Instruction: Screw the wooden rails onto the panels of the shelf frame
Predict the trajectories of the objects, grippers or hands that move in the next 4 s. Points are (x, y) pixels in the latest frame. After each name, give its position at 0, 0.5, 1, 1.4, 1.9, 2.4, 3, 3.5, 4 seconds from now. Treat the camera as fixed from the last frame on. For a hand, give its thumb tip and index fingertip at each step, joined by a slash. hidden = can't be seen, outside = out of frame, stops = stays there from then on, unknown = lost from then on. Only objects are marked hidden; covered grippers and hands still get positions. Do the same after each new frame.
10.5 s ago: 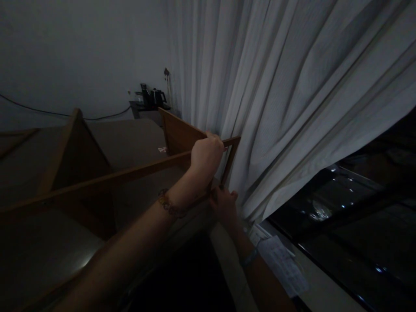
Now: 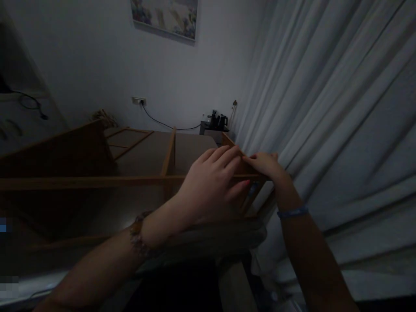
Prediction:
wooden shelf frame with long rails: (164, 180) (167, 178) (169, 176) (163, 178) (164, 179) (184, 178) stops
wooden shelf panel: (229, 143) (234, 149) (239, 149) (239, 164) (242, 167) (247, 171) stops
left hand: (250, 183)/(243, 161) (271, 192)/(258, 154) (276, 183)/(257, 157) (277, 209)/(266, 205) (242, 149)/(247, 140) (250, 153)/(251, 159) (253, 153)/(247, 162) stops
right hand: (243, 157)/(247, 166) (251, 159)/(249, 164) (251, 161)/(251, 168) (248, 163)/(251, 173) (248, 162)/(252, 173) (285, 168)/(285, 160) (220, 215)/(214, 213) (214, 213)/(212, 211) (214, 207)/(208, 207)

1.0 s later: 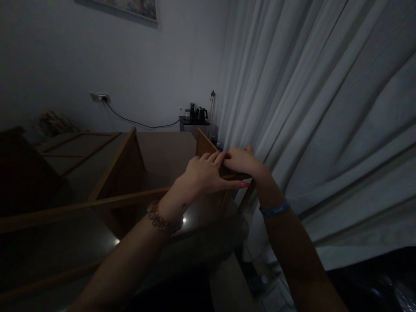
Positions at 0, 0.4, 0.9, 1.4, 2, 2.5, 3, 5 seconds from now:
wooden shelf frame with long rails: (91, 205) (92, 205) (92, 207) (124, 200) stops
wooden shelf panel: (207, 147) (210, 163) (213, 167) (220, 171) (218, 173) (215, 173) (218, 174) (229, 169)
left hand: (245, 184)/(227, 154) (247, 216)/(237, 210) (209, 147)/(215, 136) (220, 150)/(224, 156) (224, 150)/(219, 160) (223, 149)/(219, 160) (222, 149)/(220, 160) (233, 151)/(225, 162)
right hand: (223, 159)/(224, 166) (219, 161)/(225, 172) (219, 161)/(225, 172) (253, 166)/(253, 157) (197, 221)/(191, 220) (191, 220)/(190, 217) (190, 212)/(185, 213) (229, 223)/(224, 225)

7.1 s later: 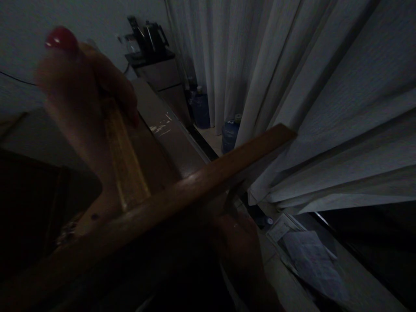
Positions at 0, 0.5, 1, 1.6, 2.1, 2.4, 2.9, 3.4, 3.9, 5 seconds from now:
wooden shelf frame with long rails: (124, 230) (124, 230) (124, 230) (124, 230) (124, 230) outside outside outside (26, 250) (15, 261)
wooden shelf panel: hidden (156, 142) (163, 143) (143, 152) hidden hidden hidden hidden outside hidden
right hand: (209, 229)/(210, 226) (206, 224)/(207, 215) (207, 225)/(208, 211) (207, 224)/(209, 211) (207, 222)/(208, 210) (208, 222)/(209, 210) (224, 233)/(232, 206) (260, 259)/(239, 239) (254, 265)/(250, 246) (251, 258)/(239, 249)

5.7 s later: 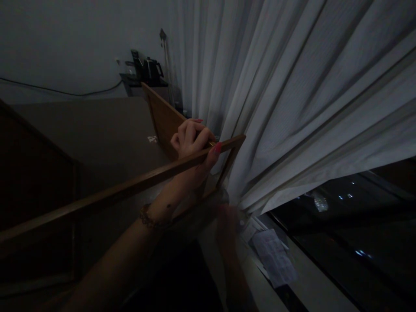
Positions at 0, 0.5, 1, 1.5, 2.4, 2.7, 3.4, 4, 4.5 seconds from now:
wooden shelf frame with long rails: (94, 203) (98, 200) (102, 199) (105, 197) (103, 198) stops
right hand: (222, 208)/(214, 214) (217, 204)/(208, 211) (218, 204)/(208, 209) (213, 207)/(206, 211) (217, 205)/(209, 204) (218, 208)/(207, 206) (222, 208)/(206, 214) (207, 214)/(206, 216) (213, 213)/(208, 206)

